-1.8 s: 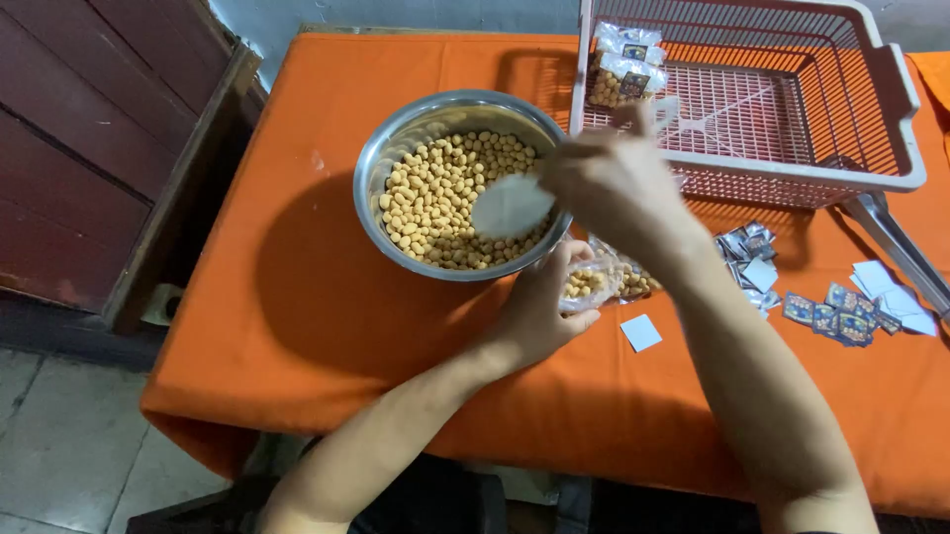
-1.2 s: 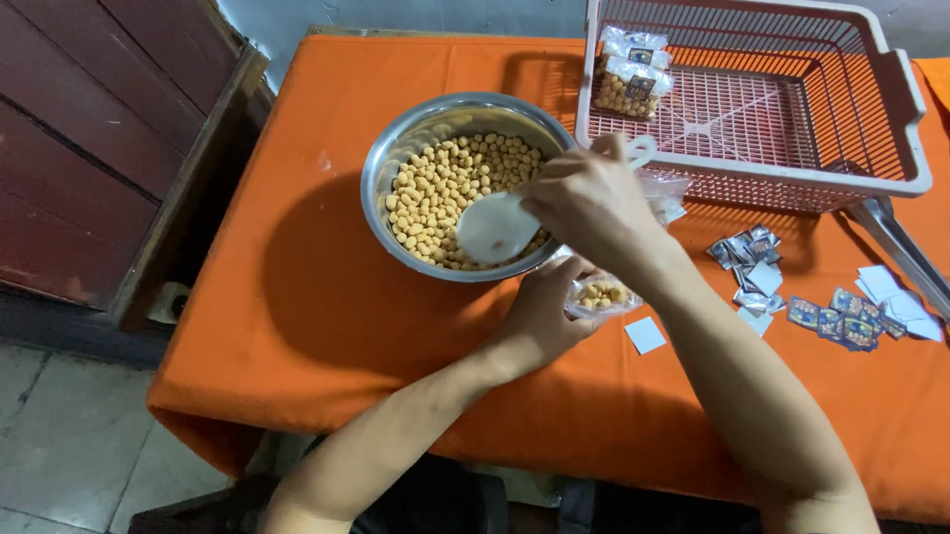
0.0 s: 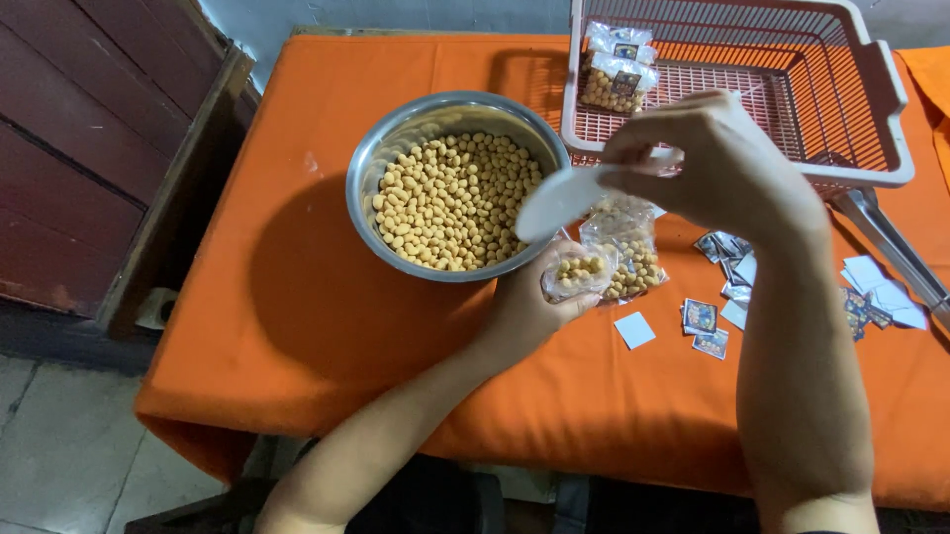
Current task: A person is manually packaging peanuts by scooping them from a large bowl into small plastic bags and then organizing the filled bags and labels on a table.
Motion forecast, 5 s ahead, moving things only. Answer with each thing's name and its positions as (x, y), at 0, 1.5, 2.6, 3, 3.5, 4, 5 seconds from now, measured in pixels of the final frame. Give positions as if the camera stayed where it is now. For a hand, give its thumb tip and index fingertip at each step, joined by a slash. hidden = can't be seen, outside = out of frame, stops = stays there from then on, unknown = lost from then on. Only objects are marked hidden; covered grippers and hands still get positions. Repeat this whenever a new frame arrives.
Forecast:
white plastic spoon: (586, 185) (576, 157) (550, 161) (528, 205) (580, 166) (623, 193) (505, 226)
left hand: (592, 298)/(582, 260) (586, 305)/(582, 259) (588, 303)/(572, 246) (577, 307)/(575, 256) (589, 291)/(580, 245) (601, 286)/(580, 236) (585, 294)/(579, 258)
right hand: (597, 183)/(606, 167) (586, 150)/(578, 138) (551, 152)/(555, 146) (528, 190)/(529, 189) (590, 166)/(588, 150) (641, 191)/(641, 182) (507, 217)/(503, 216)

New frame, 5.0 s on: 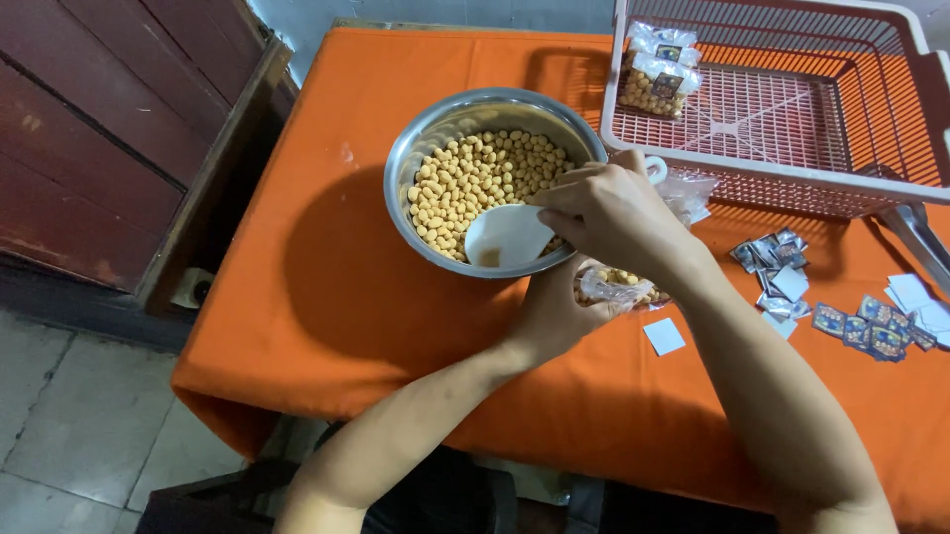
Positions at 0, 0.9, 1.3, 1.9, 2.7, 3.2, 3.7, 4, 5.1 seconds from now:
white plastic spoon: (540, 223) (674, 195) (636, 164) (556, 203) (633, 197) (657, 201) (554, 215) (576, 195) (670, 199)
left hand: (617, 296)/(612, 259) (643, 292)/(630, 241) (620, 294)/(621, 252) (628, 298)/(613, 221) (627, 304)/(606, 252) (643, 302)/(603, 230) (631, 300)/(611, 242) (627, 294)/(623, 250) (640, 289)/(620, 238)
right hand: (543, 214)/(539, 213) (700, 198)/(697, 182) (661, 160)/(664, 144) (558, 198)/(563, 191) (655, 203)/(642, 177) (680, 199)/(681, 186) (556, 206)/(556, 206) (584, 185)/(577, 177) (698, 202)/(695, 188)

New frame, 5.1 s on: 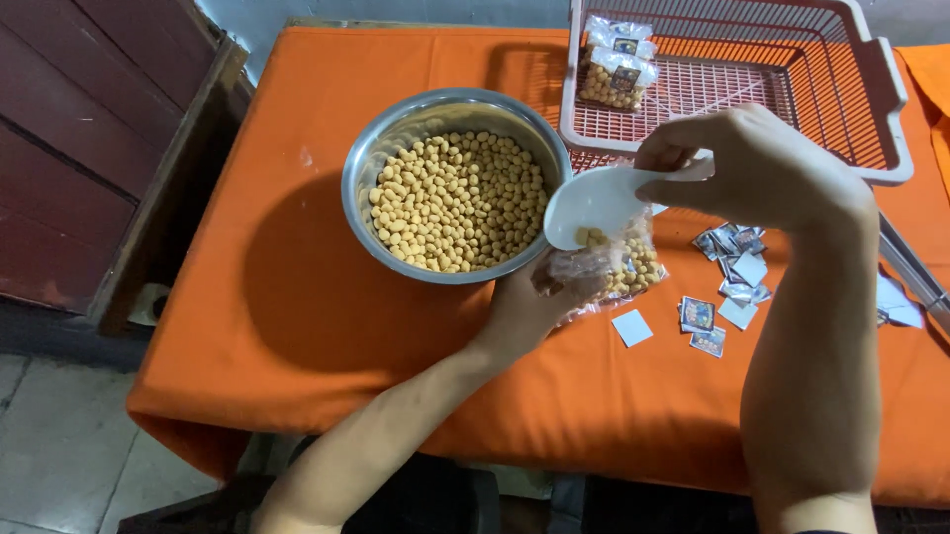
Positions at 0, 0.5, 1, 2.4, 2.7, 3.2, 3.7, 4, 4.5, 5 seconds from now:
white plastic spoon: (626, 190) (532, 179) (525, 203) stops
clear bag of peanuts: (582, 264) (577, 266) (579, 267) (641, 246) (633, 239) stops
clear bag of peanuts: (635, 264) (635, 264) (635, 264) (680, 310) (654, 312) (638, 296) (636, 311) (646, 316) (637, 327) (637, 316)
left hand: (599, 281)/(580, 231) (600, 289)/(581, 234) (597, 302)/(581, 229) (628, 235)/(643, 200) (679, 340)/(640, 302) (646, 312)/(622, 291) (668, 341)/(663, 295) (680, 339)/(671, 318) (666, 340)/(663, 310) (661, 329)/(650, 295)
right hand: (651, 193)/(647, 179) (537, 177)/(534, 167) (573, 291)/(574, 266) (674, 293)/(670, 284) (661, 290)/(655, 263) (608, 296)/(610, 274) (710, 243)/(711, 180) (650, 280)/(645, 242) (765, 179)/(748, 164) (689, 316)/(700, 174)

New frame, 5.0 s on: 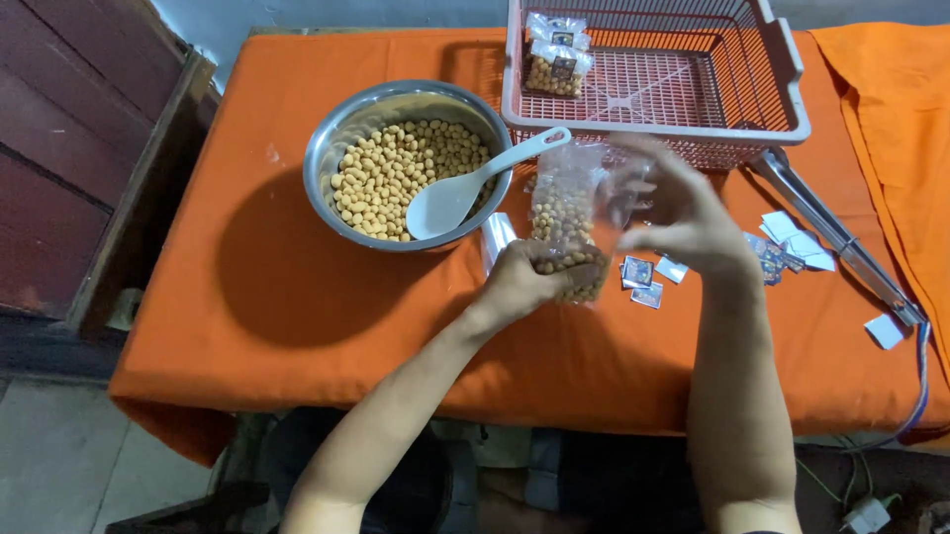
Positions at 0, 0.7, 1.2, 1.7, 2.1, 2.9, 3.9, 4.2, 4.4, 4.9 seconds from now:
clear bag of peanuts: (572, 267) (571, 274) (560, 287) (568, 283) stops
left hand: (595, 279)/(587, 252) (583, 242)/(593, 233) (579, 244)/(586, 245) (582, 251)/(585, 244) (561, 252)/(567, 227) (576, 246)/(571, 220) (559, 232)/(556, 216) (546, 217)/(546, 216) (572, 233)/(563, 199) (570, 230)/(557, 204)
right hand: (608, 257)/(610, 136) (582, 300)/(549, 300) (577, 308)/(553, 285) (592, 246)/(608, 181) (602, 257)/(600, 256) (591, 261)/(590, 235) (602, 223)/(601, 234) (585, 240)/(593, 220) (594, 226)/(596, 220) (600, 230)/(606, 212)

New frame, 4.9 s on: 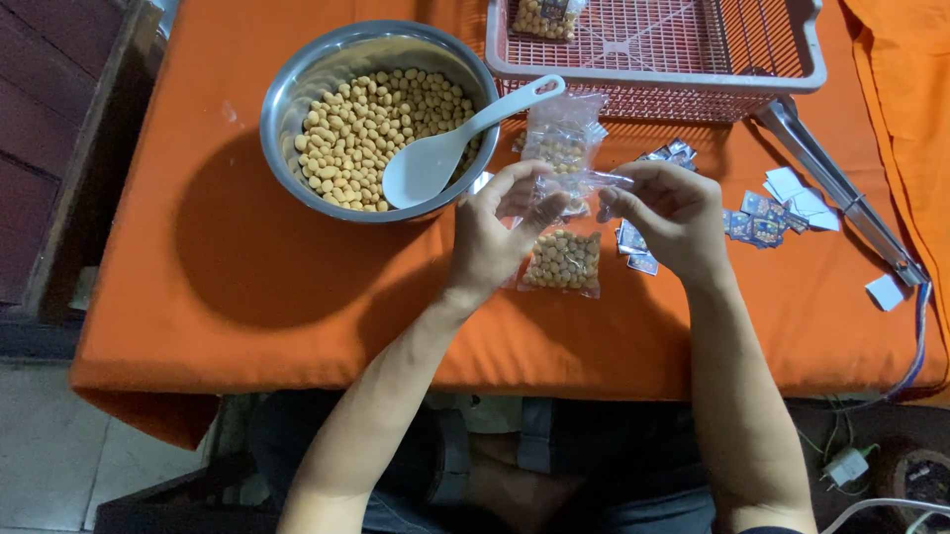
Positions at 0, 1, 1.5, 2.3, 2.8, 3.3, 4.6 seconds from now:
left hand: (565, 195)/(550, 166) (544, 196)/(559, 188) (550, 200)/(559, 188) (544, 192)/(556, 185) (549, 198)/(558, 181) (548, 196)/(557, 175) (555, 211)/(564, 191)
right hand: (597, 194)/(604, 173) (613, 192)/(609, 196) (605, 193)/(600, 184) (610, 189)/(605, 181) (613, 200)/(604, 195) (603, 195)/(591, 179) (596, 199)/(588, 179)

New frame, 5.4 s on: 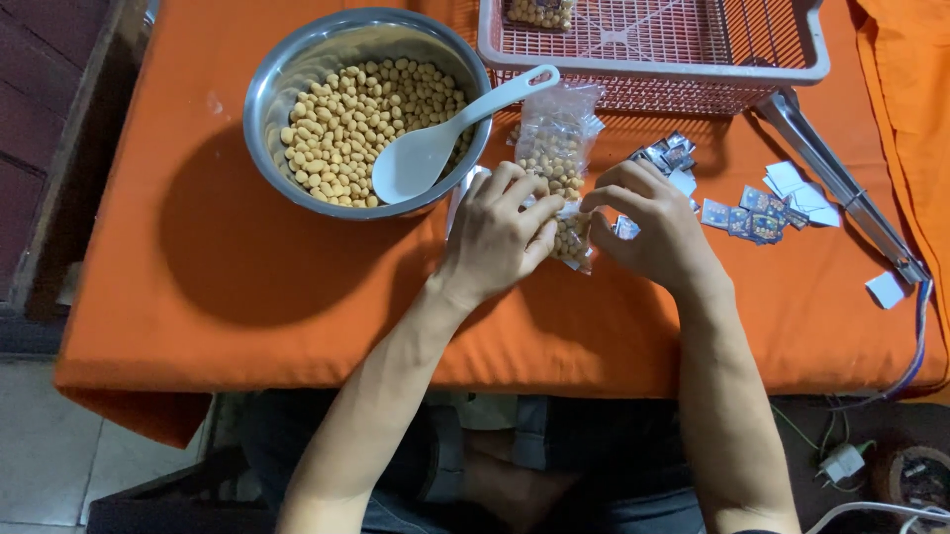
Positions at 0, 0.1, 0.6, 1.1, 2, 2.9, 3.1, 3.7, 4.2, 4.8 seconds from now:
small dark printed label: (627, 235) (627, 235) (627, 235) (627, 235) (624, 231) (622, 231) (621, 229) (617, 226) (609, 227) (596, 236)
left hand: (554, 222)/(560, 205) (552, 219)/(558, 209) (552, 220)/(556, 211) (547, 221)/(555, 211) (549, 221)/(559, 210) (547, 223)/(558, 209) (547, 223)/(558, 208) (548, 223)/(556, 210) (542, 221)/(547, 214) (537, 223)/(544, 217)
right hand: (591, 209)/(585, 208) (587, 217)/(577, 209) (645, 197)/(637, 192) (629, 241)/(638, 213) (631, 241)/(626, 203) (633, 240)/(629, 214) (629, 238)/(625, 216) (630, 222)/(627, 216) (625, 226)/(620, 225) (629, 269)/(625, 266)

